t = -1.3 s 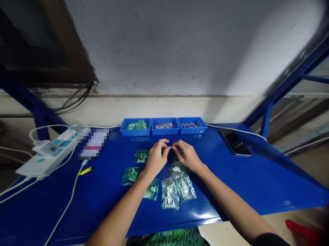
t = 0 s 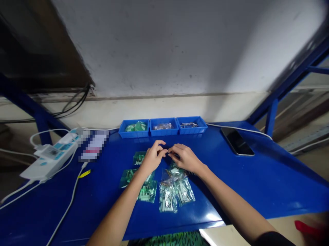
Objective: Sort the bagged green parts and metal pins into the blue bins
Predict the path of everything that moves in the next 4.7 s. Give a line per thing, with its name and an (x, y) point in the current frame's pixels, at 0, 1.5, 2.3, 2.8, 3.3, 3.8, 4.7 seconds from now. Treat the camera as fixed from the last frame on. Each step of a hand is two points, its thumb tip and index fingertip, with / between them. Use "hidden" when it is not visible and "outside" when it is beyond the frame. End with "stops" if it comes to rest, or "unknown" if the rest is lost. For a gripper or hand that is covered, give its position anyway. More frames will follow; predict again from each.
thin metal pin: hidden hidden hidden hidden (170, 152) (171, 151) (194, 119)
left hand: (164, 150)/(165, 145) (167, 150)/(168, 152) (166, 147)/(168, 150) (176, 149)/(178, 149) (169, 153)/(171, 153) (171, 152)/(172, 155) (179, 154)/(180, 155)
right hand: (170, 154)/(168, 153) (178, 146)/(177, 142) (174, 148)/(174, 149) (195, 127)/(197, 125) (172, 155)/(169, 153) (173, 152)/(173, 153) (198, 125)/(197, 123)

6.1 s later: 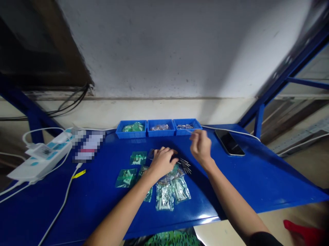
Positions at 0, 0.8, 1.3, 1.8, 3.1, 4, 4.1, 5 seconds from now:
thin metal pin: hidden (166, 147) (169, 147) (212, 113) hidden hidden hidden hidden
thin metal pin: hidden hidden hidden hidden (169, 145) (187, 144) (184, 144) (186, 126)
thin metal pin: hidden hidden hidden hidden hidden (179, 155) (176, 152) (166, 154)
left hand: (176, 157)/(177, 155) (164, 145)/(163, 149) (167, 144)/(166, 152) (181, 158)/(183, 159) (164, 150)/(165, 154) (176, 159)/(176, 160) (173, 160)/(174, 160) (165, 154)/(168, 151)
right hand: (195, 136)/(191, 136) (168, 152)/(167, 150) (171, 147)/(172, 150) (214, 123)/(210, 123) (176, 143)/(175, 147) (193, 139)/(189, 137) (196, 140)/(192, 135) (193, 129)/(191, 128)

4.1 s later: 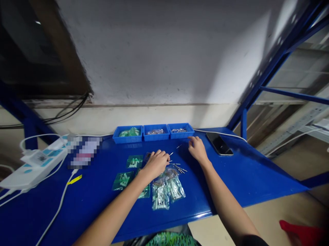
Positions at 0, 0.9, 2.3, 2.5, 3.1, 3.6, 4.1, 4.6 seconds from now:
thin metal pin: (178, 146) (179, 129) hidden hidden hidden hidden hidden hidden
thin metal pin: (171, 154) (162, 156) (161, 150) (161, 149) (161, 149) (161, 149) (161, 149) (186, 123)
left hand: (169, 161)/(169, 162) (161, 156)/(164, 154) (158, 149)/(158, 148) (157, 149)/(158, 150) (157, 149)/(158, 150) (157, 149)/(158, 150) (157, 149)/(158, 151) (171, 163)/(172, 162)
right hand: (189, 142)/(186, 138) (185, 131)/(184, 131) (164, 150)/(163, 152) (164, 150)/(163, 150) (163, 151)/(162, 149) (163, 151)/(162, 149) (163, 151)/(162, 150) (192, 128)/(192, 127)

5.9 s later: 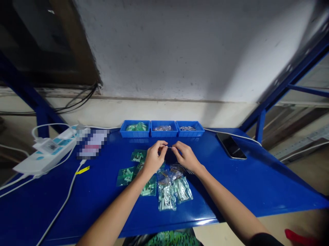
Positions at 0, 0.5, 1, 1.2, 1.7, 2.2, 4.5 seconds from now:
thin metal pin: (170, 148) (170, 147) (193, 137) hidden hidden hidden hidden
left hand: (166, 147)/(168, 145) (165, 146)/(167, 150) (171, 152)/(172, 154) (173, 155)/(175, 157) (179, 161)/(179, 164) (167, 153)/(170, 153) unknown
right hand: (173, 148)/(172, 152) (175, 147)/(174, 150) (191, 135)/(193, 134) (188, 140)/(188, 141) (178, 147)/(178, 146) (172, 153)/(171, 151) (177, 145)/(175, 149)

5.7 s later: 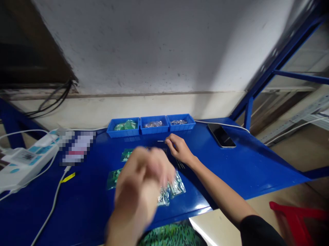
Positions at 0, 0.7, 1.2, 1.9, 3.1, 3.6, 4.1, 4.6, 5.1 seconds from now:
thin metal pin: (161, 141) (159, 146) (158, 146) (159, 144) (154, 148) (156, 146) (158, 146) (180, 127) hidden
right hand: (167, 141)/(166, 145) (161, 148)/(160, 147) (161, 147)/(161, 148) (162, 147)/(161, 146) (158, 151)/(157, 148) (160, 147)/(160, 147) (161, 148)/(160, 148) (180, 128)/(179, 127) (165, 148)/(165, 148)

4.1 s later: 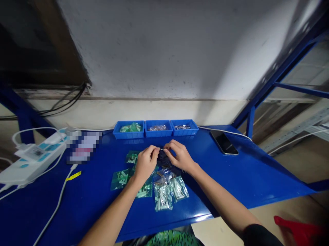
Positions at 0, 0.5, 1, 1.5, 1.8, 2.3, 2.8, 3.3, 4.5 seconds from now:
thin metal pin: (162, 149) (184, 131) hidden hidden hidden hidden hidden hidden hidden
small clear bag of metal parts: hidden hidden (164, 149) (162, 145) (163, 147) (165, 147) (191, 114) (156, 128) (156, 128)
small clear bag of metal parts: hidden hidden hidden hidden hidden hidden (167, 164) (167, 164) (163, 145)
left hand: (158, 149)/(159, 152) (161, 152)/(163, 156) (161, 151)/(161, 155) (158, 148)/(158, 147) (162, 151)/(164, 152) (160, 150)/(162, 149) (153, 153)/(152, 148) (150, 152)/(153, 146) (161, 152)/(163, 150)
right hand: (165, 150)/(164, 150) (183, 133)/(183, 131) (168, 152)/(168, 151) (164, 150)/(162, 147) (166, 147)/(161, 146) (166, 145)/(164, 152) (197, 119)/(195, 117) (169, 137)/(169, 133) (165, 142)/(161, 147)

